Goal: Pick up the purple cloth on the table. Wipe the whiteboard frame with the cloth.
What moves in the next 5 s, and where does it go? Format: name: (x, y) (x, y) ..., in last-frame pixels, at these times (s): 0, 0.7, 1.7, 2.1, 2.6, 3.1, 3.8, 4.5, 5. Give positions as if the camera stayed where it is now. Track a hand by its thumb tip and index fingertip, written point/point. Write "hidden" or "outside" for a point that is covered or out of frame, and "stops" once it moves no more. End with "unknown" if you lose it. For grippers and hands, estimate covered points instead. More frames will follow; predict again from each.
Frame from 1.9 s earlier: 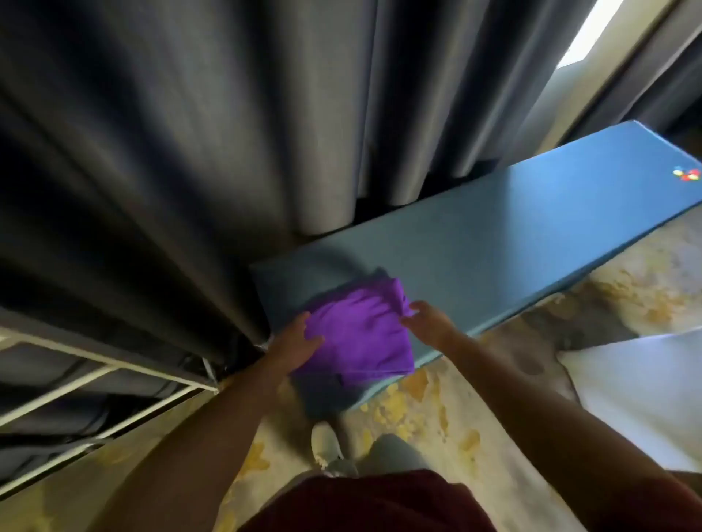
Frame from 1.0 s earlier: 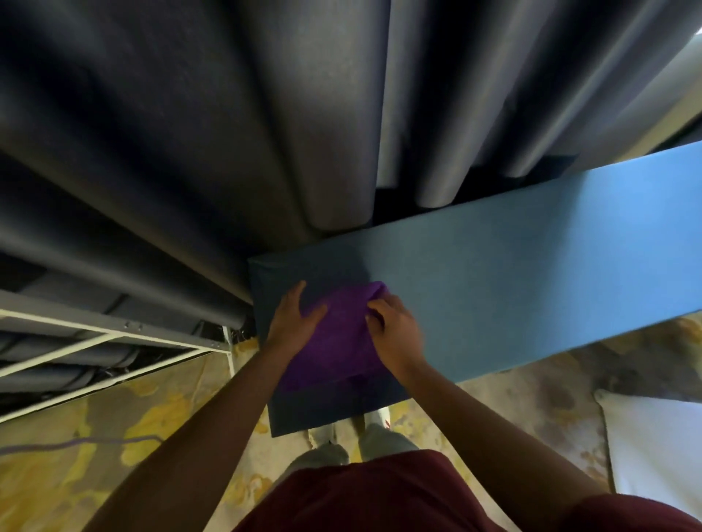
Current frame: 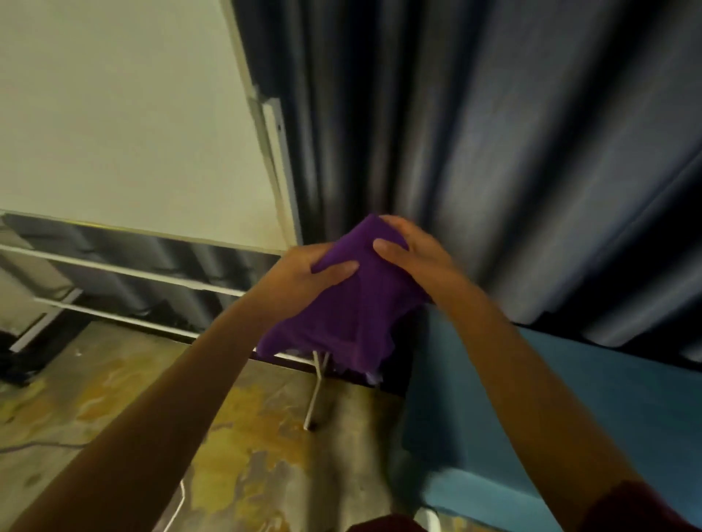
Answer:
purple cloth: (349, 302) outside outside outside outside outside outside outside outside
left hand: (356, 261)/(363, 262) outside outside outside outside outside outside outside outside
right hand: (371, 243)/(371, 222) outside outside outside outside outside outside outside outside

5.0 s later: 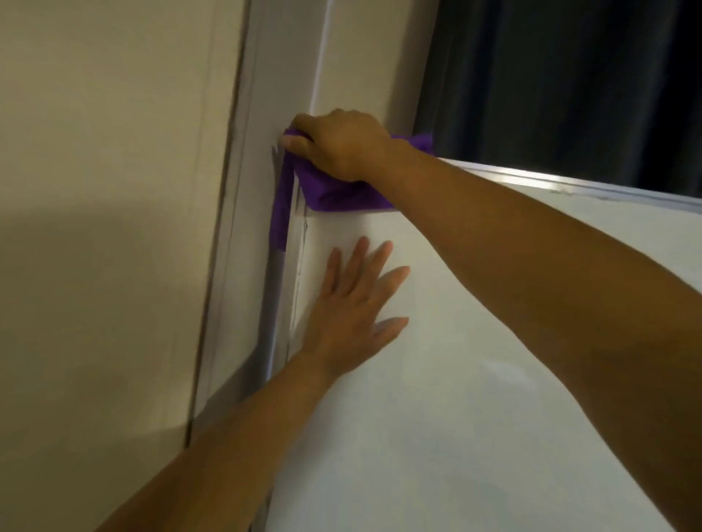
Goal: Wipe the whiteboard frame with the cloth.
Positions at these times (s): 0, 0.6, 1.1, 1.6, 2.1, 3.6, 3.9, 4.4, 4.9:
purple cloth: (340, 181) (500, 199) outside (585, 205) outside outside outside outside outside
left hand: (401, 312)/(397, 263) (401, 307)/(404, 261) (423, 311)/(424, 267) (574, 355)/(572, 312) (658, 389)/(667, 347) outside outside outside outside
right hand: (286, 135)/(301, 131) (445, 166)/(460, 162) (692, 200)/(686, 201) (551, 180)/(543, 160) (661, 203)/(659, 190) outside outside outside outside

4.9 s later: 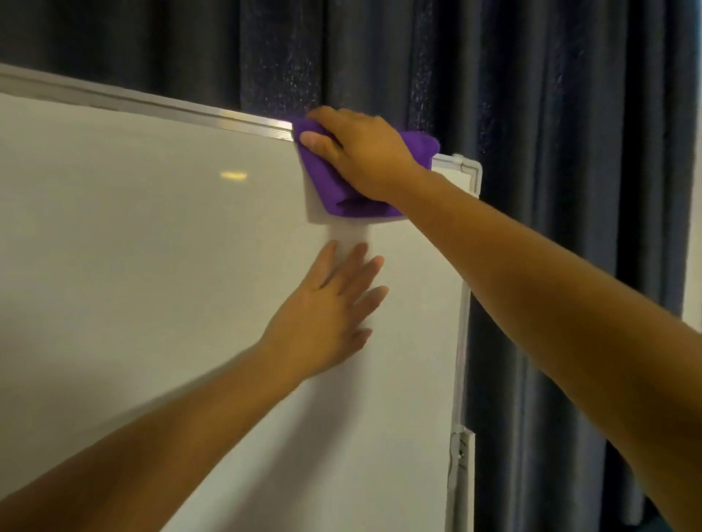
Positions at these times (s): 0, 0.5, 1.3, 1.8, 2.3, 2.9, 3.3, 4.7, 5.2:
purple cloth: (360, 168) (465, 179) (456, 190) (454, 244) (454, 286) (435, 273) (452, 404) (437, 484) outside
left hand: (369, 322)/(382, 276) (424, 306)/(415, 266) (384, 272)/(379, 229) (375, 271)/(370, 228) (371, 272)/(368, 228) (364, 272)/(359, 229) (362, 272)/(364, 231) (395, 380)/(396, 343) (398, 388)/(398, 349)
right hand: (308, 134)/(313, 127) (428, 159)/(417, 138) (481, 162)/(472, 150) (474, 220)/(483, 194) (467, 262)/(478, 235) (453, 246)/(453, 225) (457, 383)/(460, 354) (439, 471)/(438, 449) (451, 527)/(438, 505)

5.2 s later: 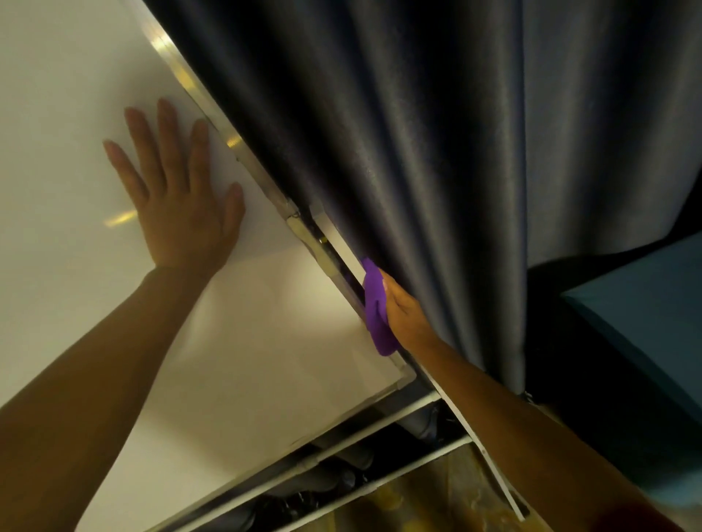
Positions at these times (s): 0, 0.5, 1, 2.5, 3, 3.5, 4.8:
purple cloth: (378, 307) (354, 283) (377, 312) (398, 334) (425, 365) (386, 310) (374, 354)
left hand: (231, 174)/(186, 116) (239, 180)/(183, 118) (229, 143)/(174, 83) (259, 161)/(198, 102) (263, 170)/(200, 108) (255, 185)/(206, 123) (277, 304)/(262, 236)
right hand: (379, 290)/(374, 271) (357, 248)/(347, 227) (380, 284)/(374, 267) (400, 307)/(387, 297) (426, 344)/(417, 342) (394, 289)/(382, 283) (347, 336)/(368, 305)

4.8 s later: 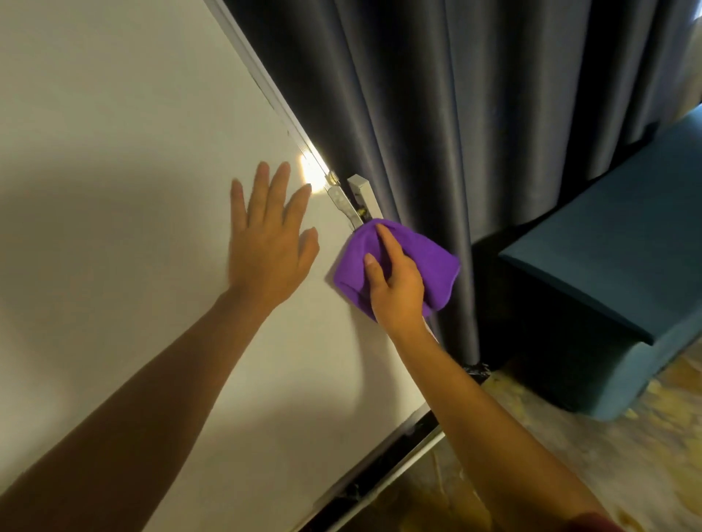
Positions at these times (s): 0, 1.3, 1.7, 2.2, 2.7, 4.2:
purple cloth: (393, 269) (400, 295) (437, 344) (404, 312) (447, 392) (407, 398)
left hand: (319, 228)/(299, 177) (335, 251)/(316, 197) (341, 246)/(320, 194) (363, 294)/(336, 225) (355, 295)/(337, 230) (290, 432)/(315, 384)
right hand: (371, 257)/(382, 232) (380, 279)/(390, 248) (424, 334)/(427, 301) (391, 299)/(404, 270) (439, 375)/(449, 357) (414, 379)/(437, 374)

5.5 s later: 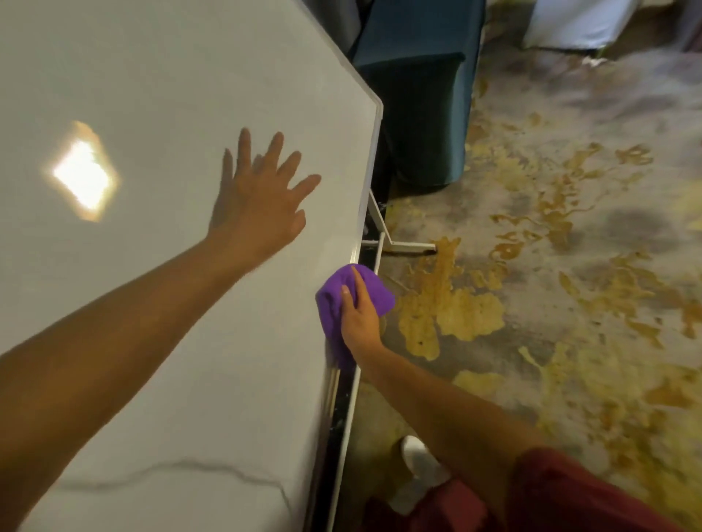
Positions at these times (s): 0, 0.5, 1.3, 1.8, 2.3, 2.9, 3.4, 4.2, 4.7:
purple cloth: (349, 309) (352, 277) outside (350, 459) outside outside outside outside outside
left hand: (307, 210)/(312, 166) (242, 352)/(239, 296) (262, 393)/(252, 329) outside outside outside outside outside outside
right hand: (348, 286)/(356, 271) (357, 254)/(366, 241) outside/(341, 492) (346, 443)/(360, 412) outside outside outside outside outside

